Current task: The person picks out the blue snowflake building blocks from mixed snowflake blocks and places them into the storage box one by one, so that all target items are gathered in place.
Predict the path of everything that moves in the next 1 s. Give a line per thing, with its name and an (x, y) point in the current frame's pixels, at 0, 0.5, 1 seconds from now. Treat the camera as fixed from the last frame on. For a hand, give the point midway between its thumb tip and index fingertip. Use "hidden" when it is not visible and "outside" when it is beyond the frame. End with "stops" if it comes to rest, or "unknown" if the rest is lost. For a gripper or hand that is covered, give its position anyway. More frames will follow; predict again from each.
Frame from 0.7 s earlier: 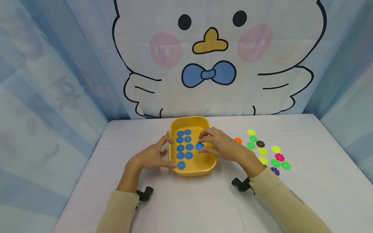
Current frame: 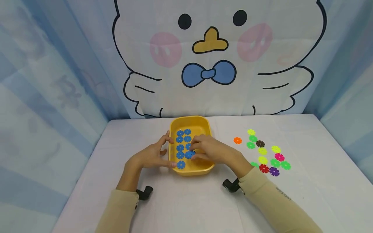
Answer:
blue snowflake block: (191, 154) (190, 162) (190, 164)
right hand: (192, 155) (190, 162) (190, 165)

